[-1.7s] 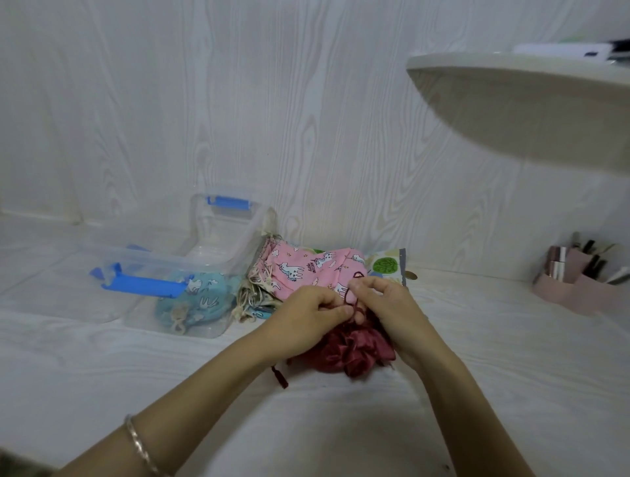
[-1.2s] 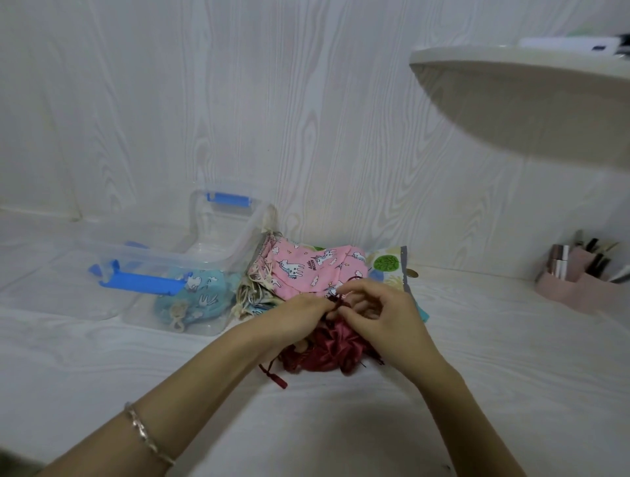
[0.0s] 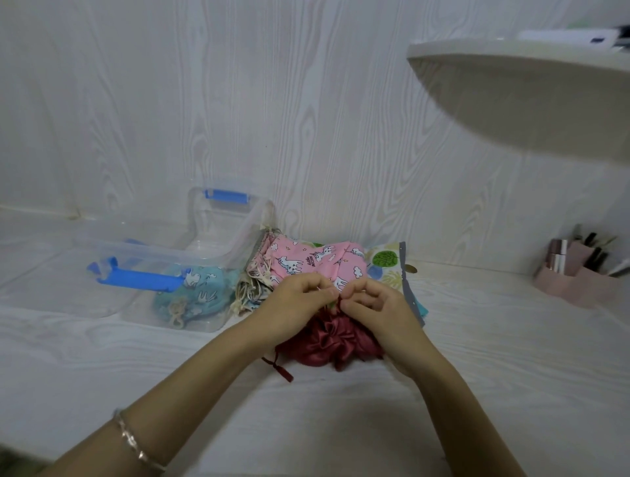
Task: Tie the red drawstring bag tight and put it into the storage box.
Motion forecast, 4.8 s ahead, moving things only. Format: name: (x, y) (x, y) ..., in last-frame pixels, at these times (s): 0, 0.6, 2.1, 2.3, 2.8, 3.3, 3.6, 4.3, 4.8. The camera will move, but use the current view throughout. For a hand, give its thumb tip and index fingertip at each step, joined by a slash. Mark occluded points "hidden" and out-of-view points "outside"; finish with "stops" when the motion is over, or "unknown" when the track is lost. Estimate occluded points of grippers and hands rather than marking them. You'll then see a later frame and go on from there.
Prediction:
red satin drawstring bag: (331, 340) (333, 340) (335, 359) (334, 359) (330, 351) (323, 351) (328, 354) (319, 352) (317, 353)
left hand: (336, 290)/(337, 305) (339, 287)/(338, 310) (330, 308)/(327, 323) (332, 307)/(328, 322) (302, 307)/(313, 308) (326, 288)/(340, 288) (338, 318)/(340, 286) (335, 320)/(309, 303) (333, 323)/(322, 308)
right hand: (339, 306)/(340, 298) (340, 302)/(353, 298) (323, 328)/(356, 344) (325, 331)/(325, 337) (327, 321)/(324, 319) (327, 330)/(325, 326) (325, 324)/(329, 318) (329, 316)/(315, 303) (328, 318)/(316, 304)

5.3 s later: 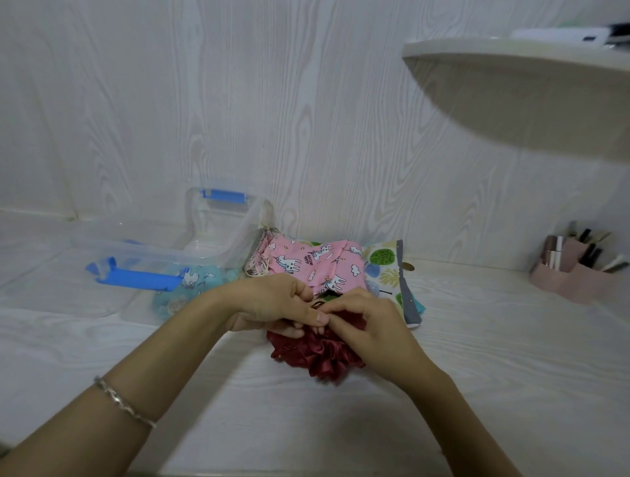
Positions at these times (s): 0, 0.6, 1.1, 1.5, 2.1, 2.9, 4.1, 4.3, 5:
red satin drawstring bag: (317, 351) (324, 347) (324, 347) (322, 348) (330, 332) (329, 310) (198, 199) (190, 237) (216, 282)
left hand: (328, 324)/(312, 307) (327, 308)/(318, 315) (328, 305)/(331, 317) (328, 303)/(329, 312) (318, 302)/(315, 319) (317, 281)/(306, 284) (206, 189)/(212, 205) (187, 228)/(191, 237) unknown
right hand: (324, 319)/(312, 310) (331, 314)/(335, 296) (332, 308)/(337, 305) (323, 313)/(324, 301) (362, 311)/(367, 316) (332, 307)/(331, 302) (210, 201)/(203, 200) (198, 239)/(199, 234) (216, 266)/(216, 265)

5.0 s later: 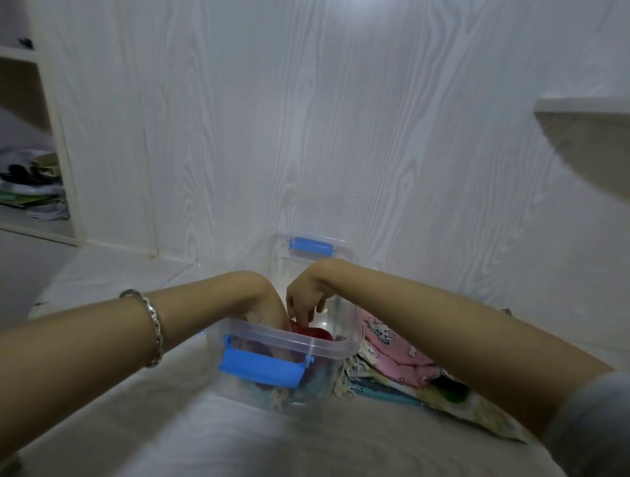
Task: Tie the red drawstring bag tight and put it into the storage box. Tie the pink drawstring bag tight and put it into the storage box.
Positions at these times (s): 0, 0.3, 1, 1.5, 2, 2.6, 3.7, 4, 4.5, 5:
red satin drawstring bag: (300, 344) (303, 333) (287, 345) stops
pink unicorn drawstring bag: (394, 350) (394, 350) (394, 350) (406, 339) (436, 350) (451, 388) (478, 441) (468, 436) (469, 427) (474, 426)
right hand: (303, 327)/(298, 322) (313, 316)/(316, 301) (394, 237)/(375, 251) (455, 348)/(428, 347) (462, 319)/(451, 290) (509, 329)/(485, 325) (467, 378)/(456, 351) (486, 372)/(465, 393) (497, 354)/(456, 353) (520, 366)/(493, 364)

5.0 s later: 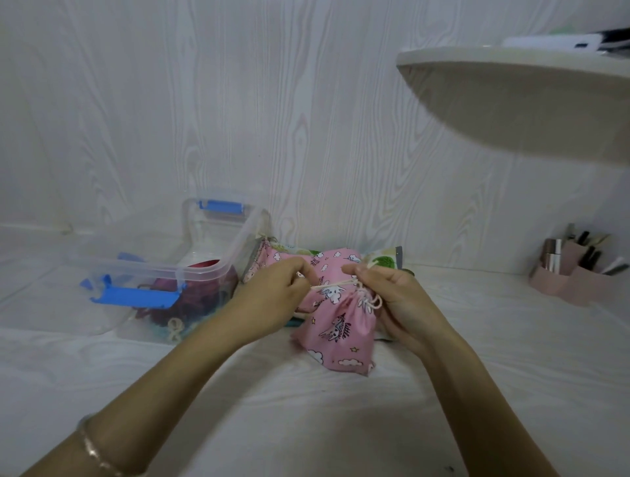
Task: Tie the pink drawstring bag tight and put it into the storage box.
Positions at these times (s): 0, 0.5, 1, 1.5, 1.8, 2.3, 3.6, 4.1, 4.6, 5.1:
pink unicorn drawstring bag: (338, 329) (339, 333) (334, 331) (334, 333) (335, 325) (335, 326) (333, 331) (331, 338) (326, 326) (325, 325)
left hand: (300, 278)/(317, 286) (356, 287)/(364, 254) (337, 274)/(319, 293) (356, 278)/(322, 296) (338, 268)/(334, 286) (344, 274)/(346, 264) (347, 270)/(342, 268) (337, 269)/(341, 275) (330, 265)/(332, 271) (332, 255)/(335, 266)
right hand: (355, 272)/(341, 275) (344, 273)/(333, 268) (338, 278)/(325, 261) (334, 280)/(325, 266) (359, 256)/(347, 256) (340, 274)/(338, 268) (344, 279)/(329, 277) (338, 271)/(341, 248) (333, 259)/(328, 251) (356, 247)/(350, 251)

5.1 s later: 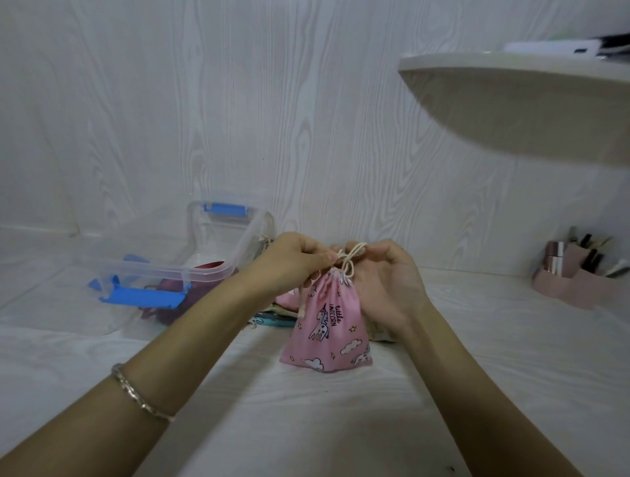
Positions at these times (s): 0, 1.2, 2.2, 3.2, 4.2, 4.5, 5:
pink unicorn drawstring bag: (328, 325) (338, 332) (344, 340) (345, 338) (332, 337) stops
left hand: (334, 257)/(338, 267) (334, 258)/(337, 265) (327, 289)/(326, 291) (354, 284)/(353, 248) (335, 272)/(337, 281) (337, 272)/(334, 287) (331, 270)/(326, 286)
right hand: (358, 248)/(352, 253) (361, 225)/(354, 247) (354, 261)/(337, 264) (349, 269)/(339, 283) (340, 281)/(346, 271) (335, 273)/(326, 262) (332, 276)/(327, 279)

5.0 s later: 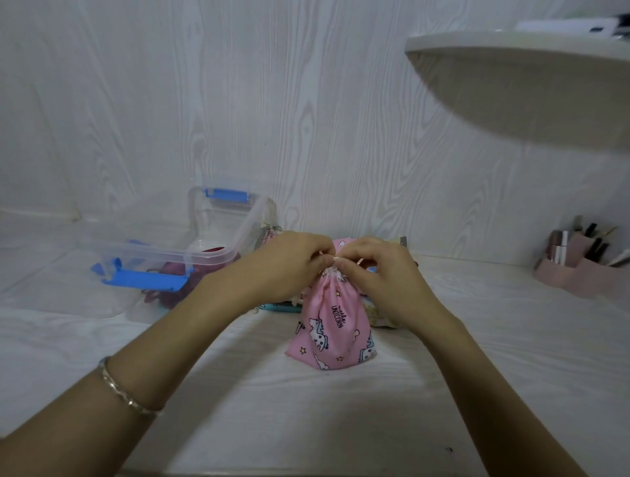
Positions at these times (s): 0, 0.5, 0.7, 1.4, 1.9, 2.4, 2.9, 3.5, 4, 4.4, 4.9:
left hand: (333, 255)/(328, 270) (344, 246)/(342, 256) (339, 251)/(340, 266) (341, 265)/(332, 268) (327, 251)/(318, 261) (328, 263)/(328, 266) (318, 260)/(321, 260) (318, 249)/(306, 262) (331, 260)/(338, 265) (338, 262)/(341, 259) (338, 264)/(335, 256)
right hand: (335, 261)/(329, 264) (347, 250)/(324, 251) (338, 256)/(335, 259) (352, 254)/(353, 261) (370, 272)/(372, 280) (339, 265)/(332, 274) (336, 269)/(337, 274) (343, 266)/(348, 268) (343, 261)/(351, 263) (336, 264)/(345, 269) (332, 273)/(324, 276)

